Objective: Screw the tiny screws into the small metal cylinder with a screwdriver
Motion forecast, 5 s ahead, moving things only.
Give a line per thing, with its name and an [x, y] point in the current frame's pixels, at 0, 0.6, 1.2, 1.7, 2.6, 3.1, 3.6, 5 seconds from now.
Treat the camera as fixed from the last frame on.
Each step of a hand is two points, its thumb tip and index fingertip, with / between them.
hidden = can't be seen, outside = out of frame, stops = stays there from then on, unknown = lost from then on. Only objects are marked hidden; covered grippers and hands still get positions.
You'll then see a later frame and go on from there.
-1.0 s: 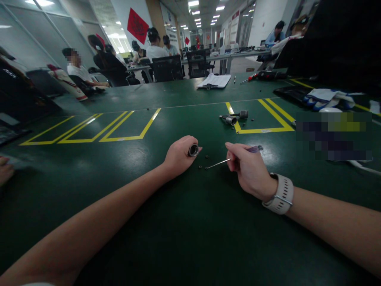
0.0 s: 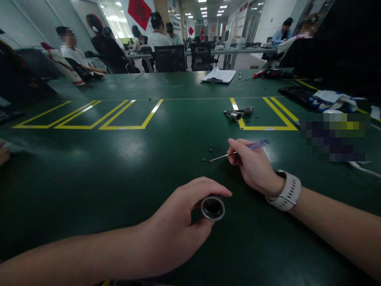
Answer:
small metal cylinder: [213, 208] [217, 199] [203, 176] [203, 180] [201, 184] [201, 185] [202, 184] [204, 186]
purple-handled screwdriver: [239, 151] [241, 158] [262, 172] [247, 211] [245, 227] [244, 227] [240, 233] [236, 235]
tiny dark screw: [210, 161] [218, 168] [212, 165] hidden hidden hidden hidden hidden
left hand: [210, 215]/[233, 200] [217, 208]/[227, 184] [208, 181]/[208, 164] [208, 183]/[209, 167] [206, 183]/[210, 173] [206, 183]/[211, 176] [208, 182]/[210, 172] [209, 186]/[213, 174]
right hand: [228, 139]/[231, 153] [225, 148]/[230, 165] [245, 156]/[240, 176] [220, 198]/[223, 211] [217, 208]/[222, 222] [218, 210]/[225, 224] [215, 212]/[227, 227] [211, 221]/[227, 232]

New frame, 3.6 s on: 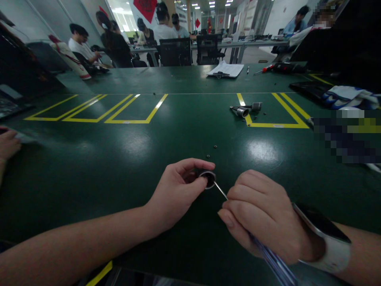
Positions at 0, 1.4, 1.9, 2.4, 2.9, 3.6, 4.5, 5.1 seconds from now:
small metal cylinder: [207, 180] [208, 182] [208, 183] [229, 204] [233, 206] [207, 166] [208, 175] [207, 177]
purple-handled screwdriver: [247, 233] [242, 235] [245, 235] [238, 158] [237, 162] [273, 185] [252, 211] [249, 219]
tiny dark screw: [208, 156] [208, 156] [208, 156] [208, 156] [211, 158] [218, 156] hidden hidden
left hand: [213, 177]/[215, 168] [213, 182]/[218, 170] [212, 181]/[217, 172] [232, 219]/[235, 193] [236, 211]/[234, 193] [210, 160]/[210, 155] [214, 174]/[218, 165] [211, 175]/[218, 166]
right hand: [221, 210]/[232, 226] [216, 219]/[231, 231] [222, 218]/[234, 234] [223, 154]/[218, 157] [221, 158]/[221, 168] [254, 169]/[237, 181] [228, 195]/[220, 201] [225, 200]/[218, 205]

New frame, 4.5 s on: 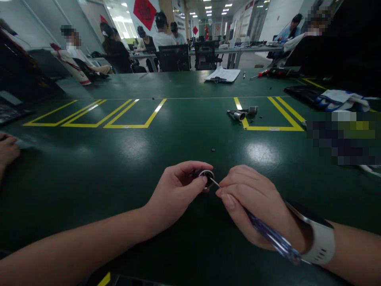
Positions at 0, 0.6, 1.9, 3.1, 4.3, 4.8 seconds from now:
small metal cylinder: [205, 179] [204, 181] [215, 180] [208, 167] [206, 176] [204, 177]
purple-handled screwdriver: [248, 214] [245, 222] [240, 150] [248, 155] [251, 197] [248, 202]
tiny dark screw: [213, 149] [213, 149] [212, 149] [224, 164] hidden hidden
left hand: [211, 178]/[215, 169] [209, 178]/[216, 170] [222, 193]/[214, 173] [213, 176]/[208, 154] [210, 176]/[213, 167] [207, 175]/[212, 167]
right hand: [225, 198]/[217, 204] [221, 203]/[215, 209] [226, 146]/[225, 151] [231, 153]/[233, 163] [228, 184]/[225, 195] [225, 190]/[223, 199]

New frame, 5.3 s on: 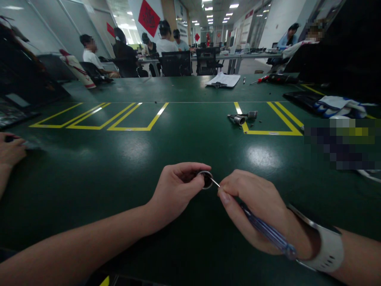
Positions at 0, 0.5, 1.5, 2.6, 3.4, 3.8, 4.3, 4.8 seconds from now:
small metal cylinder: [204, 180] [195, 149] [195, 131] [200, 139] stops
purple-handled screwdriver: [244, 211] [249, 153] [223, 132] [222, 139] [222, 136] [225, 136] [231, 137] [228, 139]
left hand: [208, 177]/[213, 171] [198, 157]/[200, 139] [204, 130]/[197, 133] [207, 136]/[202, 141] [207, 136]/[202, 140] [206, 136]/[201, 140] [206, 136]/[201, 138] [211, 138]/[204, 140]
right hand: [222, 197]/[222, 206] [227, 147]/[233, 150] [218, 130]/[210, 134] [221, 137]/[213, 142] [226, 133]/[219, 138] [231, 133]/[226, 137] [233, 132]/[228, 139] [225, 136]/[218, 144]

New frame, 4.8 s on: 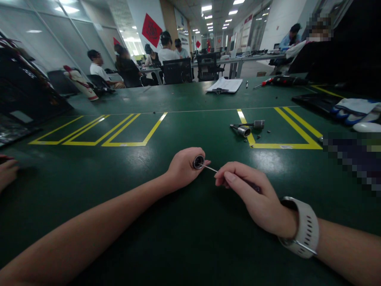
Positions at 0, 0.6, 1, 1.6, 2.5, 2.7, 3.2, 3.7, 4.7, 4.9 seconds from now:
purple-handled screwdriver: [230, 177] [228, 180] [230, 177] [223, 170] [224, 169] [224, 171] [230, 168] [243, 166] [230, 175] [227, 178]
right hand: [226, 173]/[217, 183] [222, 176]/[216, 186] [225, 171]/[218, 183] [227, 164]/[220, 172] [228, 164]/[221, 172] [226, 164]/[219, 173] [237, 160]/[231, 169] [240, 156]/[238, 168] [224, 174]/[219, 184] [219, 179]/[215, 186]

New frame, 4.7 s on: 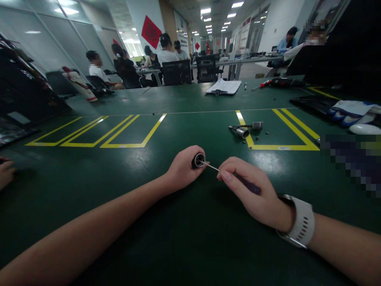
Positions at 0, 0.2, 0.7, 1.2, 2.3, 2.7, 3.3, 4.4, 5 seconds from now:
small metal cylinder: [198, 160] [199, 163] [200, 164] [200, 166] [199, 168] [199, 170] [199, 168] [197, 169] [196, 166]
purple-handled screwdriver: [230, 176] [227, 178] [228, 179] [229, 181] [232, 173] [231, 173] [227, 176] [227, 169] [227, 167]
left hand: [206, 164]/[203, 161] [208, 165]/[203, 165] [208, 165]/[203, 166] [207, 165]/[203, 167] [202, 167]/[203, 168] [201, 168]/[202, 171] [199, 166]/[201, 169] [198, 167]/[201, 170] [198, 164]/[200, 166]
right hand: [225, 174]/[219, 184] [220, 179]/[216, 186] [220, 178]/[216, 188] [220, 181]/[217, 191] [225, 169]/[221, 181] [224, 168]/[221, 181] [220, 172]/[216, 184] [225, 162]/[222, 174] [227, 160]/[225, 170]

